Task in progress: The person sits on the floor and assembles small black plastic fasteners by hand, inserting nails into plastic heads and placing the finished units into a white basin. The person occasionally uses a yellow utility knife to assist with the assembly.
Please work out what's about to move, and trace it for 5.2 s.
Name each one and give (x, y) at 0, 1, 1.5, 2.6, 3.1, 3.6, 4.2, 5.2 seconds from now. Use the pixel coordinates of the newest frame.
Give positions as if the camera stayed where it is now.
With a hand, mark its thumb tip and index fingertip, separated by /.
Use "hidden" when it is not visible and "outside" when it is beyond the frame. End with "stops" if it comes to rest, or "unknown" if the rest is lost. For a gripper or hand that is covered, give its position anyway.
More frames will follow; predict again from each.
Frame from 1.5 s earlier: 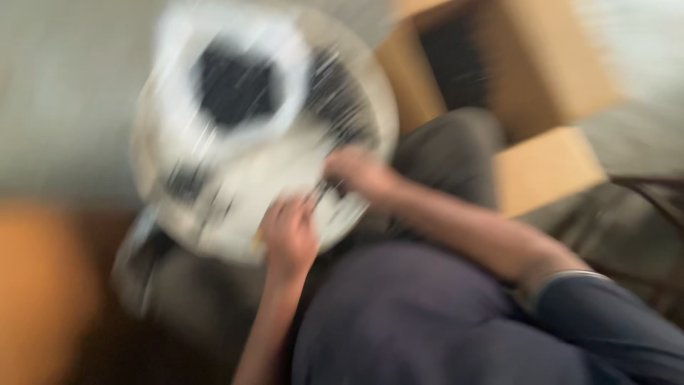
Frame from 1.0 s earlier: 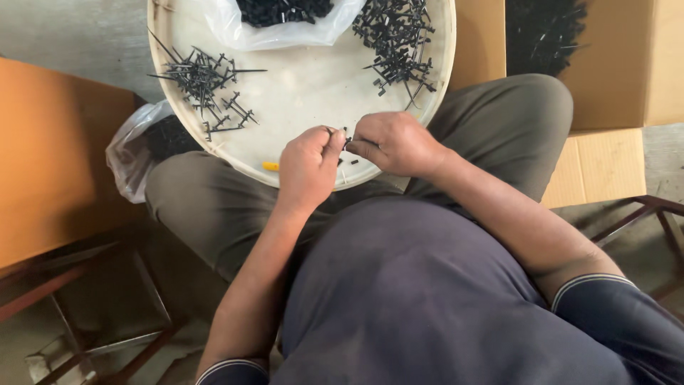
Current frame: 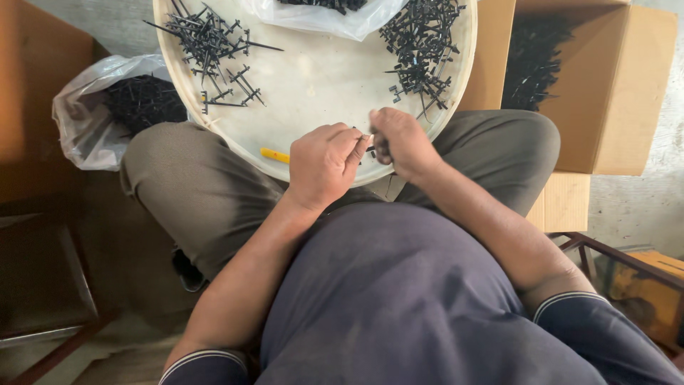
black plastic sprue: hidden hidden (381, 93) (367, 148) (359, 130) (345, 132) (371, 146) (313, 138)
handful of black plastic heads: (391, 144) (409, 136) hidden (375, 149) (379, 147) (382, 145) (380, 155) (394, 148)
left hand: (367, 138)/(356, 142) (239, 97)/(212, 91) (390, 91)/(379, 88) (371, 142)/(365, 140) (356, 126)/(349, 129) (338, 108)/(331, 128) (377, 134)/(363, 143) (305, 118)/(302, 133)
right hand: (373, 113)/(376, 132) (415, 117)/(409, 117) (380, 139)/(381, 152) (371, 118)/(376, 134) (366, 132)/(367, 138) (387, 130)/(381, 124) (370, 119)/(375, 135) (364, 153)/(372, 155)

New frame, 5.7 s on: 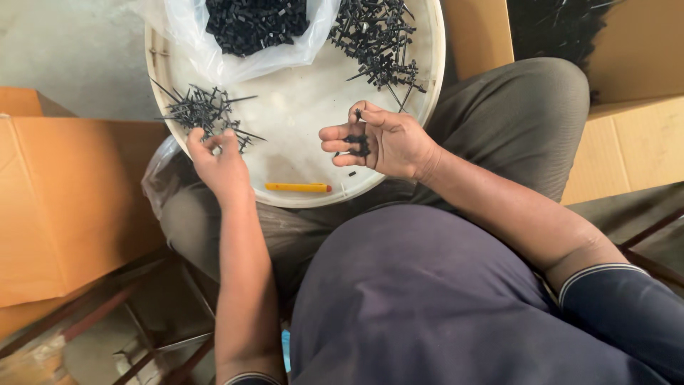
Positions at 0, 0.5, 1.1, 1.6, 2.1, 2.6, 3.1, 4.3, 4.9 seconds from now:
small black plastic piece: hidden hidden hidden (352, 135) (323, 149) (326, 157) (334, 154) (341, 156) (294, 139)
left hand: (228, 132)/(206, 126) (294, 115)/(279, 109) (357, 143)/(360, 124) (353, 141)/(351, 129) (327, 149)/(321, 146) (333, 155)/(329, 145) (339, 155)/(338, 141) (336, 154)/(342, 163) (289, 142)/(297, 145)
right hand: (364, 107)/(354, 120) (366, 107)/(360, 123) (366, 107)/(360, 116) (362, 110)/(356, 118) (364, 110)/(355, 121) (359, 136)/(351, 136) (343, 146)/(340, 151) (345, 154)/(347, 153) (361, 127)/(361, 138)

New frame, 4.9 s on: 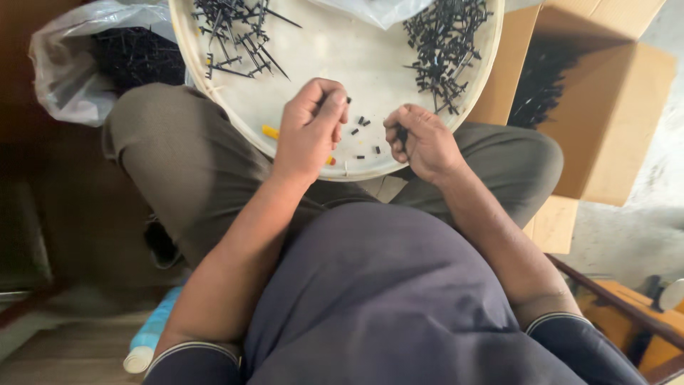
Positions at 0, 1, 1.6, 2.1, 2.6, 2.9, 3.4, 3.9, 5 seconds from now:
yellow utility knife: (273, 134) (315, 147) (358, 112) (348, 102) (349, 116) (365, 129) (366, 128) (358, 117) (381, 135)
small black plastic piece: (347, 101) (288, 91) (325, 95) (323, 95) (329, 105) (329, 108) (334, 108) (326, 103) (370, 139)
left hand: (342, 101)/(347, 108) (275, 90)/(284, 85) (313, 93)/(323, 95) (312, 91)/(320, 94) (317, 100)/(329, 104) (318, 102)/(327, 107) (321, 102)/(330, 105) (315, 98)/(324, 103) (363, 129)/(367, 134)
right hand: (398, 117)/(391, 128) (328, 155)/(325, 141) (370, 128)/(361, 111) (372, 135)/(354, 113) (371, 137)/(365, 130) (378, 140)/(369, 133) (372, 134)/(354, 111) (372, 138)/(360, 106) (357, 156)/(379, 142)

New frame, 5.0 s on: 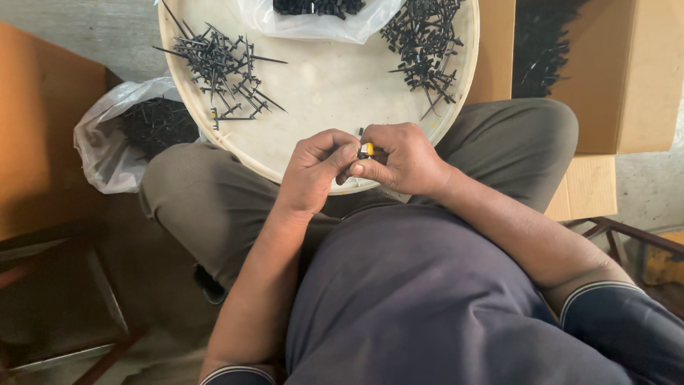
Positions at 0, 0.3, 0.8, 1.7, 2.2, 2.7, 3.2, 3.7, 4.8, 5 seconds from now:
yellow utility knife: (369, 150) (371, 152) (374, 153) (360, 129) (316, 121) (305, 147) (307, 151) (304, 136) (297, 154) (297, 154)
left hand: (351, 147)/(356, 150) (355, 149)/(361, 153) (355, 145)/(361, 149) (361, 155)/(359, 143) (319, 140)/(316, 116) (300, 159)/(293, 150) (293, 175)/(303, 151) (302, 166)/(306, 141) (352, 55)/(348, 55) (357, 56)/(350, 54)
right hand: (351, 174)/(372, 154) (354, 174)/(376, 156) (355, 168)/(381, 158) (375, 119)/(368, 113) (387, 135)/(383, 131) (411, 126)/(427, 121) (414, 120)/(426, 123) (414, 115)/(419, 119) (372, 64)/(372, 56) (372, 35)/(372, 49)

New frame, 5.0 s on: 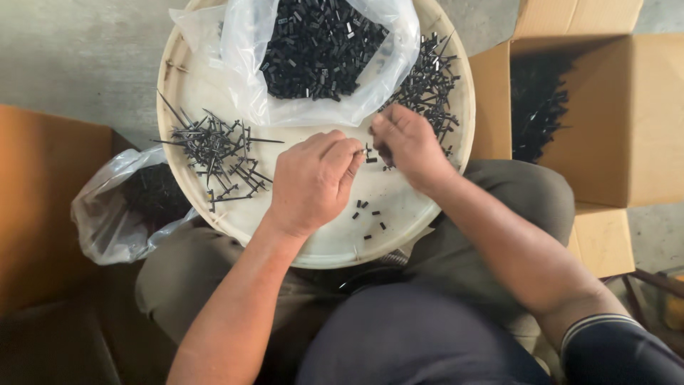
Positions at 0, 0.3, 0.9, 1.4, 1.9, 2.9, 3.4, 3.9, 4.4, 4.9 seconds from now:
handful of black plastic heads: hidden (374, 159) (381, 165) hidden hidden hidden (399, 163) (394, 166) (389, 168) (384, 171)
black plastic sprue: (367, 153) (351, 143) (340, 159) (372, 173) (350, 162) hidden hidden hidden hidden hidden
black plastic sprue: hidden hidden hidden hidden hidden (360, 165) (350, 169) (370, 174) (354, 160) (342, 170)
left hand: (358, 152)/(351, 149) (351, 143)/(344, 139) (337, 142)/(327, 158) (368, 162)/(355, 170) (348, 153)/(333, 169) (336, 152)/(322, 154) (345, 157)/(342, 161) (370, 174)/(365, 173) (352, 156)/(341, 162) (340, 150)/(329, 172)
right hand: (372, 122)/(373, 133) (376, 141)/(368, 149) (381, 152)/(375, 152) (367, 143)/(373, 152) (352, 172)/(361, 175) (366, 180)/(370, 172) (365, 174)/(366, 150) (369, 145)/(375, 162) (358, 164)/(364, 169) (382, 154)/(375, 152)

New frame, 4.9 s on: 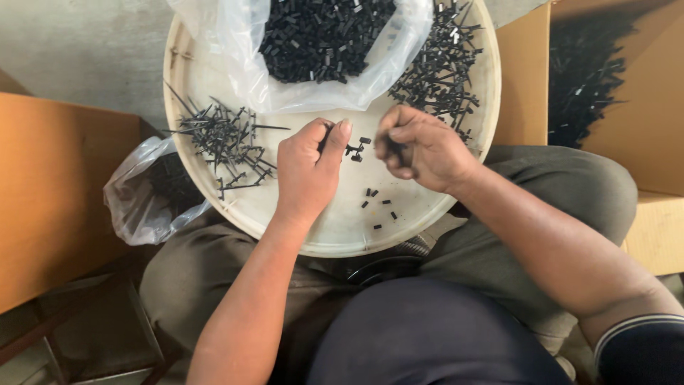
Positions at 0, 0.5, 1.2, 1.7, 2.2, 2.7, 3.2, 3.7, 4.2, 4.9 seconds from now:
handful of black plastic heads: (398, 149) hidden hidden (447, 127) (504, 73) (481, 90) (450, 111) (425, 128) (403, 142) hidden
black plastic sprue: (352, 148) (353, 156) (354, 166) hidden hidden hidden hidden hidden hidden hidden
black plastic sprue: hidden hidden hidden hidden hidden (412, 141) (367, 149) (382, 146) (362, 126) (360, 144)
left hand: (348, 125)/(338, 149) (375, 145)/(357, 156) (345, 136)/(334, 156) (280, 128)/(251, 103) (440, 162)/(440, 135) (399, 124)/(395, 141) (360, 129)/(354, 142) (380, 135)/(374, 133) (359, 116)/(352, 120) (358, 123)/(346, 146)
right hand: (395, 130)/(388, 128) (381, 118)/(384, 135) (364, 177)/(376, 173) (457, 107)/(448, 108) (519, 18)/(503, 45) (476, 40)/(470, 71) (379, 142)/(385, 137) (391, 108)/(398, 123) (421, 95)/(382, 120) (374, 155)/(388, 151)

